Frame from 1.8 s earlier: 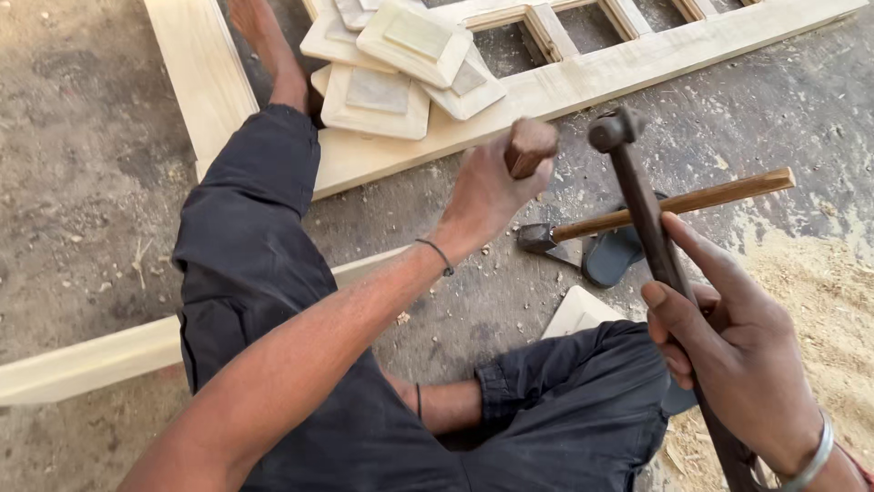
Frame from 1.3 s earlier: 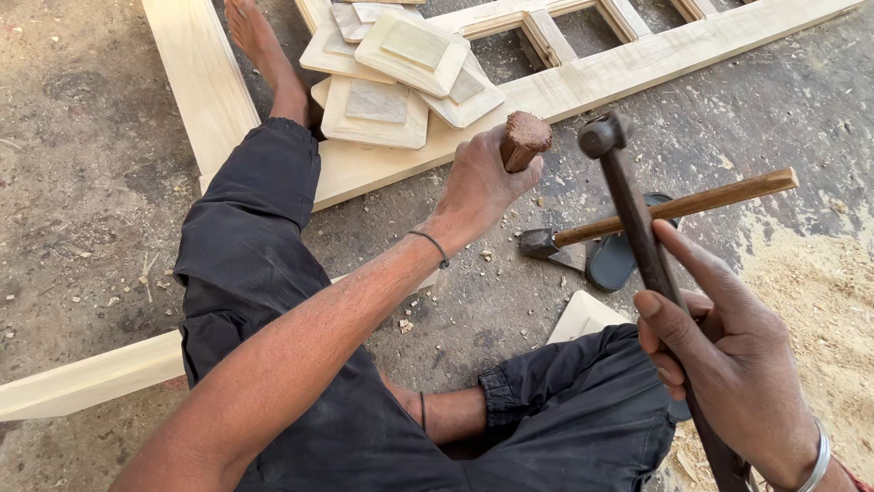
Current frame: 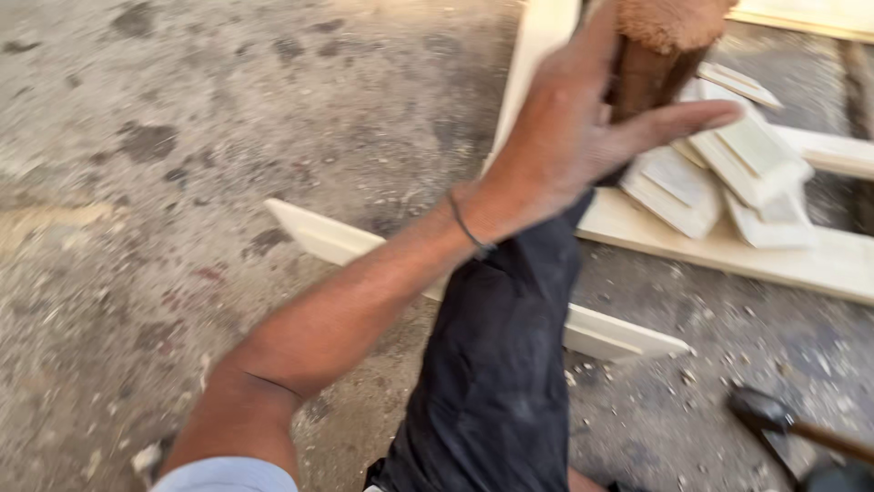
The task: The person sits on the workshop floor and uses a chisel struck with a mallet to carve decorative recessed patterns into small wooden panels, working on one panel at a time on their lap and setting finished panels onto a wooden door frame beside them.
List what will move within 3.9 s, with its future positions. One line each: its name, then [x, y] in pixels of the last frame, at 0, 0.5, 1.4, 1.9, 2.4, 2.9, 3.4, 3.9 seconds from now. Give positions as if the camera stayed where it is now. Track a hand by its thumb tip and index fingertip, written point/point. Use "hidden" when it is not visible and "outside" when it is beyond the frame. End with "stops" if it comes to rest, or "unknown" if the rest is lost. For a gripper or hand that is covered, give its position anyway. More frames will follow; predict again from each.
wooden-handled chisel: [645, 89] [289, 96] [310, 147] [276, 141] [275, 144] [231, 132] [203, 138] [191, 167]
ball-peen hammer with dark handle: [712, 389] [562, 295] [490, 216] [327, 158] [334, 159] [303, 198] [275, 150] [351, 165]
left hand: [699, 135]/[668, 8] [329, 112]/[325, 79] [337, 168]/[340, 131] [299, 162]/[315, 125] [299, 165]/[309, 127] [265, 145]/[267, 134] [221, 125]/[228, 113] [205, 133]/[197, 136]

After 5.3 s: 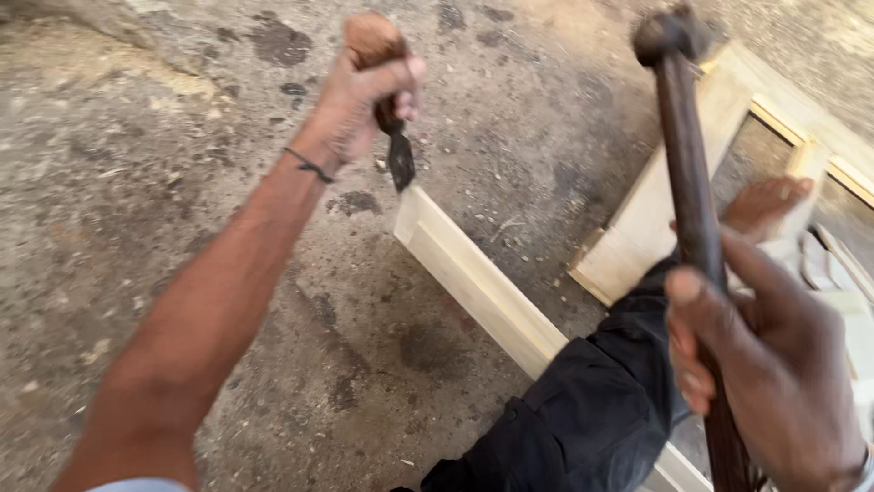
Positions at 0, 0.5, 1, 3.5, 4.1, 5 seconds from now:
wooden-handled chisel: [388, 107] [372, 214] hidden hidden outside outside
ball-peen hammer with dark handle: [699, 253] outside outside outside outside outside
long bevelled wooden panel: [541, 350] [530, 335] [518, 328] [484, 306] [541, 334] [541, 334]
left hand: [421, 78]/[410, 78] outside outside unknown
right hand: [676, 293]/[680, 247] outside outside outside outside outside

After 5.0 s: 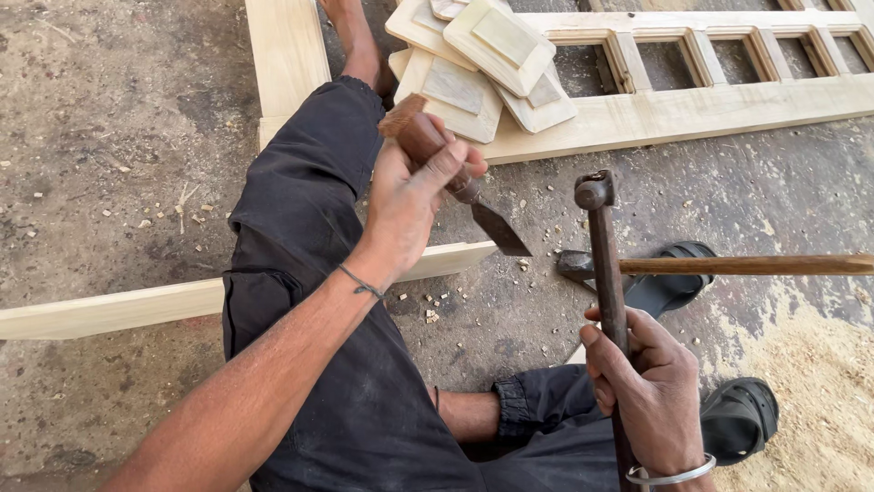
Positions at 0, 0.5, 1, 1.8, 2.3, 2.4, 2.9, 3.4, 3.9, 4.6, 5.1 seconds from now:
wooden-handled chisel: [457, 180] [439, 186] [451, 199] [459, 213] [483, 202] [485, 201] [522, 197] [550, 192] [555, 192] [604, 183] [602, 179]
ball-peen hammer with dark handle: [613, 321] [618, 300] [626, 279] [608, 256] [669, 238] [662, 242] [665, 259] [780, 251] [687, 296] [830, 283] [730, 341]
left hand: [459, 150]/[449, 144] [449, 157]/[440, 150] [483, 194]/[469, 187] [503, 215]/[495, 203] [529, 211]/[516, 211] [531, 210]/[517, 208] [565, 208]/[550, 197] [586, 206]/[568, 176] [587, 212]/[566, 182] [619, 208]/[607, 167] [634, 200]/[617, 164]
right hand: [589, 331]/[588, 314] [592, 308]/[590, 288] [608, 302]/[611, 263] [619, 302]/[607, 216] [641, 278]/[642, 187] [635, 285]/[640, 200] [647, 292]/[650, 214] [729, 287]/[751, 199] [681, 306]/[692, 225] [770, 314]/[787, 253] [728, 336]/[727, 282]

